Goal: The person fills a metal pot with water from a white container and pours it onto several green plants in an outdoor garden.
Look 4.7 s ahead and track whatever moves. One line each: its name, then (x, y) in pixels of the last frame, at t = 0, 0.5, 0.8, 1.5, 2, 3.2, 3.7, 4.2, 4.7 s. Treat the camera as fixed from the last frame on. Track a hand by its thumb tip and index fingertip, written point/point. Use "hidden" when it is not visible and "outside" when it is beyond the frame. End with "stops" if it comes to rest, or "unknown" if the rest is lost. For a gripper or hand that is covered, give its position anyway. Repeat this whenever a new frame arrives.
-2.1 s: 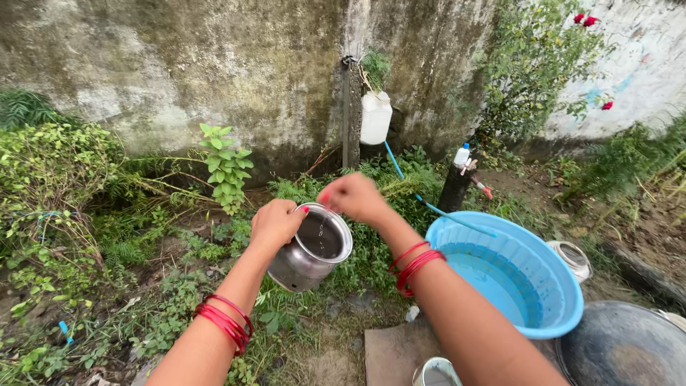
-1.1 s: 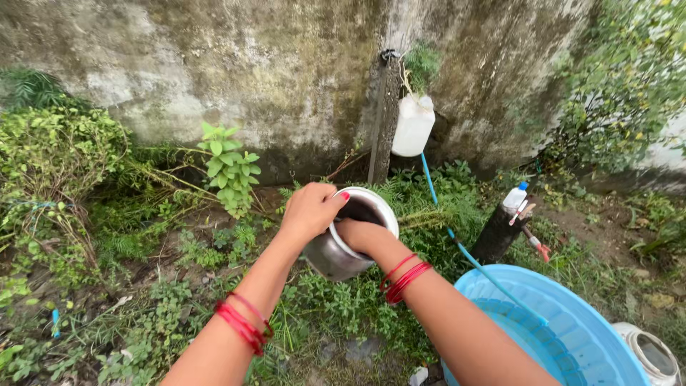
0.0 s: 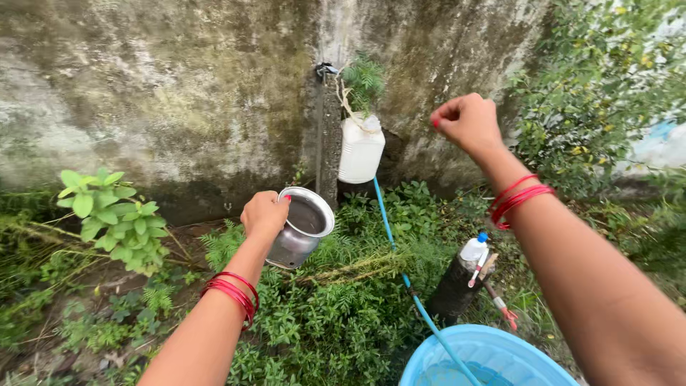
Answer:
small metal pot: (297, 227) (382, 213) (383, 221) (319, 215) (378, 205) (397, 209) (360, 205) (347, 207) (390, 200)
left hand: (286, 197)/(280, 213) (384, 172)/(370, 187) (383, 176)/(369, 188) (309, 183)/(298, 199) (372, 166)/(361, 180) (393, 180)/(381, 191) (350, 177)/(340, 190) (335, 176)/(327, 192) (390, 165)/(377, 178)
right hand: (438, 120)/(437, 116) (377, 211)/(366, 205) (386, 213)/(382, 216) (392, 141)/(386, 138) (367, 222)/(354, 213) (386, 219)/(375, 217) (434, 116)/(427, 111) (450, 107)/(445, 101) (380, 209)/(369, 204)

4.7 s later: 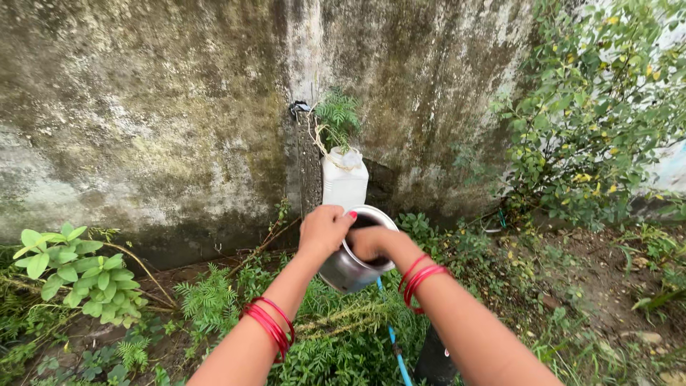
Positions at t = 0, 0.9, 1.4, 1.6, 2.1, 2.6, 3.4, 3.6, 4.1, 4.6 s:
small metal pot: (355, 252) (294, 270) (342, 232) (343, 239) (320, 221) (284, 224) (303, 233) (283, 237) (319, 234) (330, 240)
left hand: (353, 213)/(340, 228) (286, 235)/(282, 250) (338, 192)/(331, 199) (346, 199)/(334, 211) (312, 184)/(308, 192) (275, 187)/(269, 199) (299, 196)/(295, 208) (278, 203)/(272, 212) (314, 196)/(304, 210) (324, 198)/(318, 210)
right hand: (354, 257)/(345, 251) (403, 157)/(402, 160) (334, 229)/(329, 220) (345, 249)/(340, 231) (347, 159)/(353, 168) (378, 152)/(382, 156) (338, 197)/(334, 211) (377, 169)/(376, 185) (329, 213)/(325, 220) (343, 232)/(333, 235)

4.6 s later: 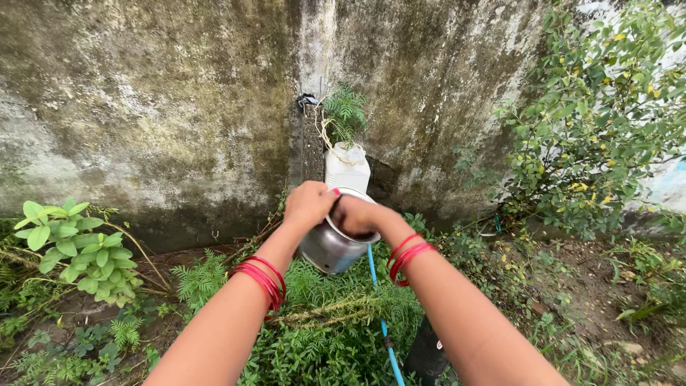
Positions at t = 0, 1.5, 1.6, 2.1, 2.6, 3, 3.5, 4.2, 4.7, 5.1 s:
small metal pot: (338, 234) (337, 217) (345, 210) (298, 205) (258, 187) (280, 201) (233, 216) (272, 219) (292, 237) (217, 249)
left hand: (336, 191)/(328, 203) (338, 178)/(325, 188) (348, 176)/(330, 186) (297, 167)/(287, 177) (249, 149)/(238, 162) (277, 152)/(265, 168) (232, 173)/(224, 187) (274, 179)/(264, 194) (296, 191)/(279, 206) (207, 208)/(199, 228)
right hand: (350, 227)/(339, 230) (341, 217)/(335, 207) (348, 216)/(339, 204) (360, 148)/(354, 146) (337, 162)/(338, 154) (284, 191)/(273, 187) (298, 155)/(294, 150) (317, 190)/(310, 188) (296, 235)/(286, 230) (273, 194)/(270, 191)

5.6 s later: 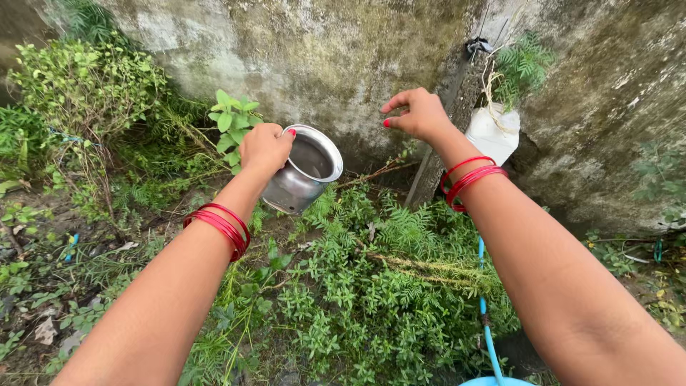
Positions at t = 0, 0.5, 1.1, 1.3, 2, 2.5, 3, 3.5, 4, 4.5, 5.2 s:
small metal pot: (300, 169) (305, 164) (332, 144) (322, 146) (273, 136) (313, 136) (274, 148) (302, 143) (283, 161) (256, 184) (245, 186)
left hand: (291, 133)/(284, 150) (303, 126)/(292, 142) (334, 114)/(325, 123) (320, 114)/(317, 117) (270, 107)/(266, 116) (311, 104)/(306, 113) (269, 121)/(263, 132) (303, 118)/(298, 124) (279, 139)/(274, 146) (251, 162)/(246, 168) (237, 161)/(237, 171)
right hand: (389, 127)/(389, 114) (335, 137)/(330, 132) (326, 150)/(324, 151) (326, 142)/(323, 143) (325, 96)/(323, 92) (318, 136)/(314, 134) (359, 64)/(356, 64) (310, 158)/(304, 158) (332, 124)/(331, 122) (340, 135)/(337, 135) (253, 183)/(254, 186)

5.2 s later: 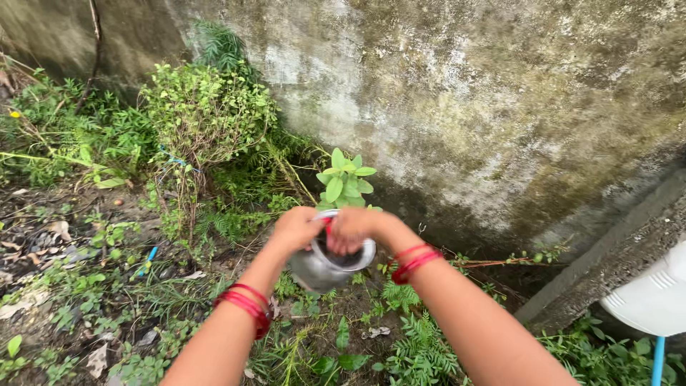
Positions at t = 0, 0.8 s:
small metal pot: (329, 253) (251, 251)
left hand: (326, 220)/(323, 231) (239, 223)/(241, 233)
right hand: (337, 246)/(336, 248) (268, 247)/(258, 250)

